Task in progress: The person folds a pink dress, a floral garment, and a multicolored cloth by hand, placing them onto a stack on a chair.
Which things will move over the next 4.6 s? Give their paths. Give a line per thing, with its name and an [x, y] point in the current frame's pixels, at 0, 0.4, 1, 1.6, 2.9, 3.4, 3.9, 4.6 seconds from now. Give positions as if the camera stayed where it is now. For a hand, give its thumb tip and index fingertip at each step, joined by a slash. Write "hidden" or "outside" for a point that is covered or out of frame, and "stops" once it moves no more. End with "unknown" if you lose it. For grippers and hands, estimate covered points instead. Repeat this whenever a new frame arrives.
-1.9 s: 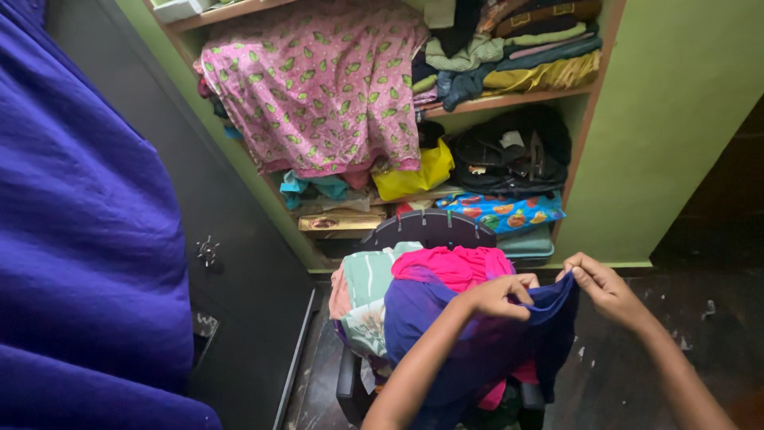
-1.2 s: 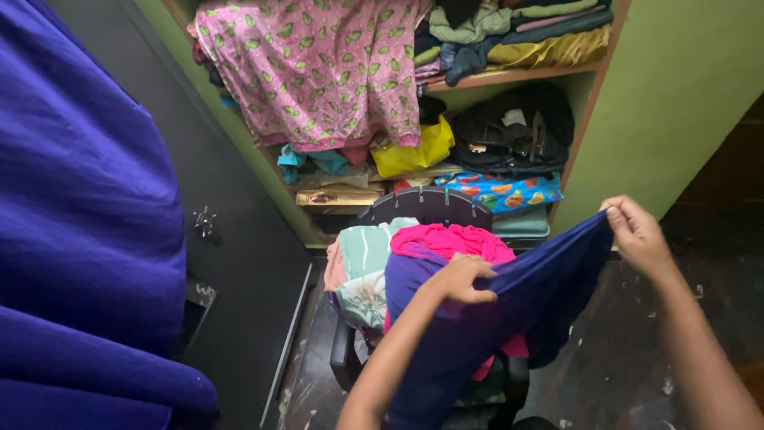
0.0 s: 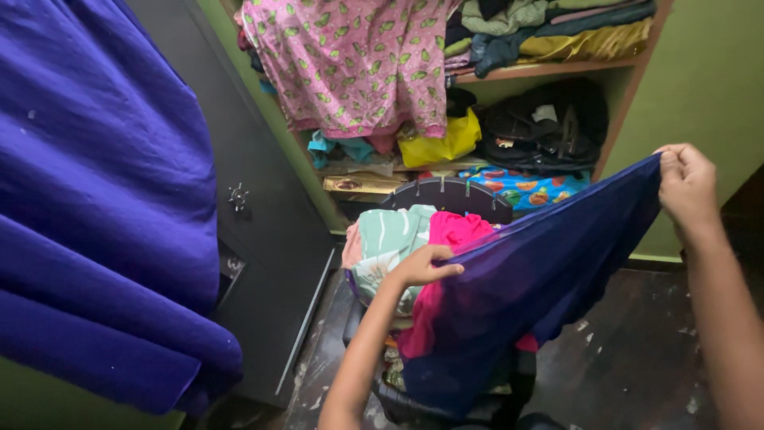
pink and navy ombre cloth: [513, 287] [515, 282] [501, 294] [479, 310] [494, 241] [458, 240] [398, 208] [427, 247]
left hand: [460, 271]/[449, 269] [447, 244]/[439, 248] [444, 223]/[441, 229] [506, 242]/[500, 243] [329, 207]/[325, 209] [212, 202]/[202, 207] [221, 129]/[210, 127] [346, 200]/[342, 199]
right hand: [665, 154]/[652, 161] [679, 145]/[667, 150] [650, 171]/[640, 168] [521, 233]/[514, 234] [576, 92]/[574, 97] [518, 141]/[521, 146] [429, 57]/[432, 62] [448, 164]/[447, 153]

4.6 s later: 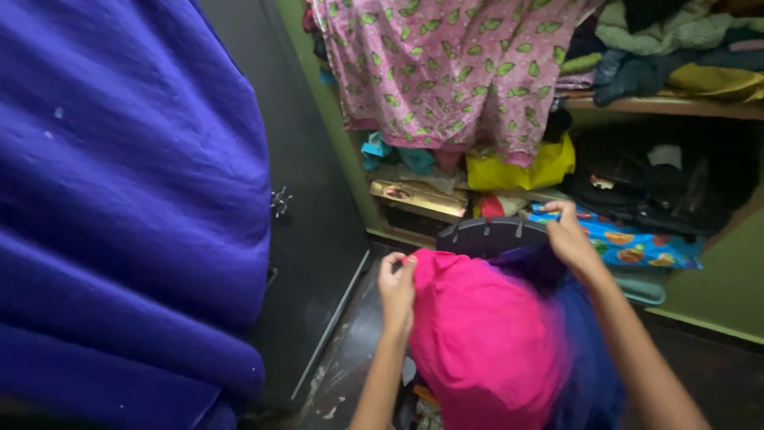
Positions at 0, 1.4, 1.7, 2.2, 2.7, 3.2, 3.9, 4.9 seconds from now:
pink and navy ombre cloth: [513, 340] [542, 400] [544, 401] [525, 355] [521, 344] [560, 360] outside outside
left hand: [413, 259]/[407, 255] [515, 352]/[513, 340] [503, 335]/[512, 330] [488, 254]/[474, 245] [467, 248]/[463, 244] [443, 230]/[432, 230] [348, 350]/[361, 346] outside
right hand: [550, 222]/[549, 207] [534, 383]/[527, 356] [556, 351]/[542, 340] [555, 321]/[542, 319] [564, 317]/[549, 309] [682, 324]/[657, 309] [704, 365]/[687, 362] [556, 428]/[525, 414]

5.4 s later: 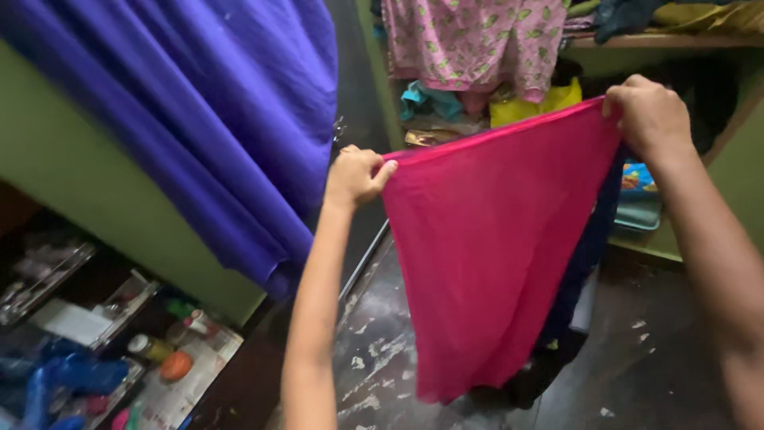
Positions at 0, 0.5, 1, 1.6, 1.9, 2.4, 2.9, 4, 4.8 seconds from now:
pink and navy ombre cloth: [501, 239] [518, 212] [497, 170] [507, 188] [500, 197] [500, 205] [547, 201] outside [660, 133]
left hand: [393, 167]/[380, 172] [397, 131]/[386, 136] [391, 81]/[387, 70] [463, 103]/[454, 98] [497, 110]/[487, 104] [504, 97]/[505, 93] [576, 125]/[598, 116] outside [604, 40]/[629, 18]
right hand: [619, 117]/[609, 116] [614, 98]/[596, 93] [589, 91]/[573, 84] [563, 103]/[551, 99] [519, 106]/[517, 99] [518, 106]/[516, 100] [635, 100]/[628, 97] outside [713, 38]/[700, 25]

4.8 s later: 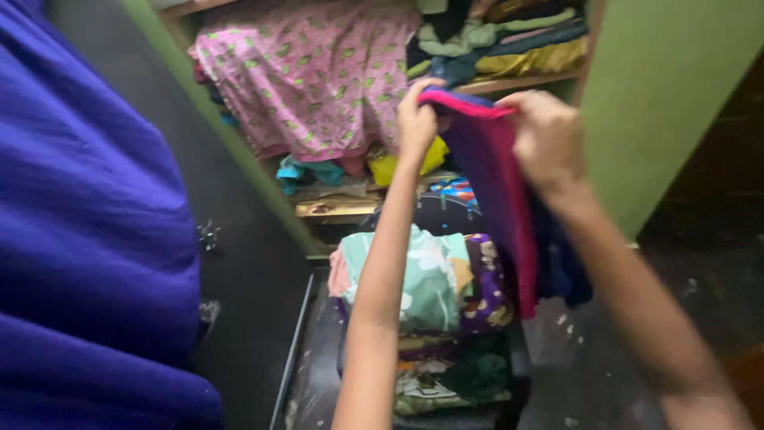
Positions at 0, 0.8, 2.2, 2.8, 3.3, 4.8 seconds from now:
pink and navy ombre cloth: [507, 197] [426, 275] [562, 212] [519, 203] [493, 219] [340, 232]
left hand: [426, 111]/[439, 89] [325, 265]/[324, 246] [531, 160]/[560, 114] [497, 168]/[532, 118] [460, 181]/[500, 132] [208, 179]/[188, 175]
right hand: [515, 118]/[500, 109] [325, 259]/[319, 252] [592, 113]/[587, 95] [526, 237]/[531, 210] [512, 251]/[520, 218] [365, 287]/[359, 268]

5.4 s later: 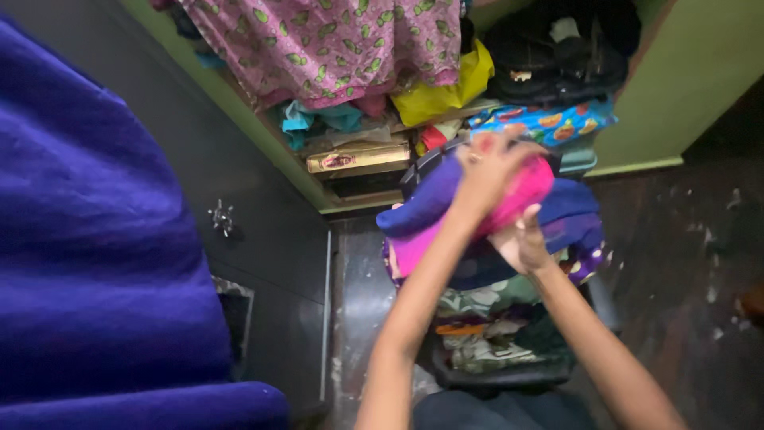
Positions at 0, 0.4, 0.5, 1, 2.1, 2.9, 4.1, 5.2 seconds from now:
pink and navy ombre cloth: [489, 215] [479, 223] [484, 214] [488, 231] [512, 225] [551, 208] [548, 126] [493, 259]
left hand: [519, 181]/[534, 159] [445, 218]/[448, 198] [423, 224]/[419, 203] [412, 219]/[405, 212] [427, 215]/[402, 202] [493, 175]/[489, 165] outside [461, 336]/[461, 324]
right hand: [534, 206]/[489, 184] [528, 185]/[504, 185] [536, 169]/[510, 170] [567, 200]/[546, 200] [426, 277]/[441, 230] [554, 197]/[538, 188] [648, 13]/outside [538, 303]/[539, 290]

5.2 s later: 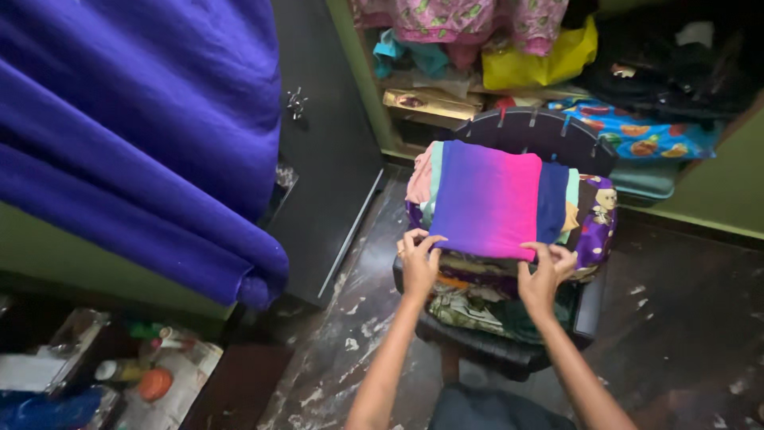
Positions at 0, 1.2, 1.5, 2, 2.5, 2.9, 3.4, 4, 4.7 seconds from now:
pink and navy ombre cloth: [495, 201] [493, 200] [494, 203] [486, 195] [488, 208] [479, 203] [476, 202] [476, 197] [484, 202]
left hand: [439, 251]/[443, 240] [505, 256]/[518, 228] [516, 270]/[523, 247] [512, 265]/[510, 253] [511, 274]/[514, 261] [509, 273]/[514, 261] [503, 271]/[510, 259] [488, 245]/[489, 228] [465, 240]/[463, 232]
right hand: [520, 259]/[526, 246] [545, 213]/[535, 208] [537, 189]/[549, 169] [468, 215]/[473, 206] [530, 175]/[529, 178] [524, 158]/[530, 161] [478, 157]/[481, 153] [505, 252]/[498, 228] [538, 239]/[517, 225]

